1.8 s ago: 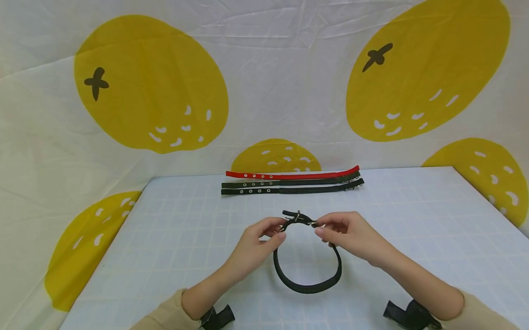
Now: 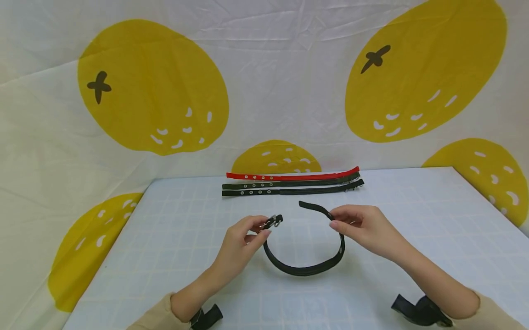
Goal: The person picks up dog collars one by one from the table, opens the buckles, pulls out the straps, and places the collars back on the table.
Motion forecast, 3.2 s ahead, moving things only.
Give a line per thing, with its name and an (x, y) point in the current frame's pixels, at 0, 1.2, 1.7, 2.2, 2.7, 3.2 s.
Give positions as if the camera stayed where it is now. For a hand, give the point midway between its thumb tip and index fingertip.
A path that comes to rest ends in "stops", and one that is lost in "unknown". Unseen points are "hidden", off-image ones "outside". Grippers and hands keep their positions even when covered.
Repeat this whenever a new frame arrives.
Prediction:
black dog collar with silver buckle: (306, 271) (305, 202) stops
left hand: (269, 229) (227, 190) stops
right hand: (330, 223) (371, 181) (372, 185) (368, 187) (367, 188) (366, 192)

